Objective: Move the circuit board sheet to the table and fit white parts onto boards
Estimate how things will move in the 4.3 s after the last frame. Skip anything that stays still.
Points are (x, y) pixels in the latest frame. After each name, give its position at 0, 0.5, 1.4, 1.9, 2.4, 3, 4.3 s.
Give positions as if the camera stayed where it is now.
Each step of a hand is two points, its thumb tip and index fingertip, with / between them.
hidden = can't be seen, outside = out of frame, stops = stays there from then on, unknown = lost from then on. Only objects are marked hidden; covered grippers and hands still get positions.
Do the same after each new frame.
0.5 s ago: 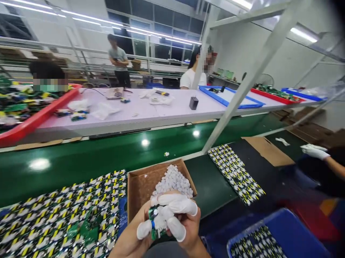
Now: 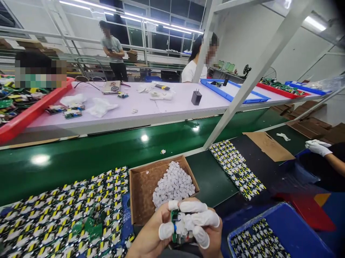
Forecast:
small green circuit board with white parts: (181, 226) (184, 256) outside outside outside outside outside
left hand: (181, 226)/(187, 208) outside/(190, 222) outside outside outside outside/(191, 233) outside/(158, 233)
right hand: (197, 237)/(196, 225) outside outside outside outside outside/(177, 241) outside

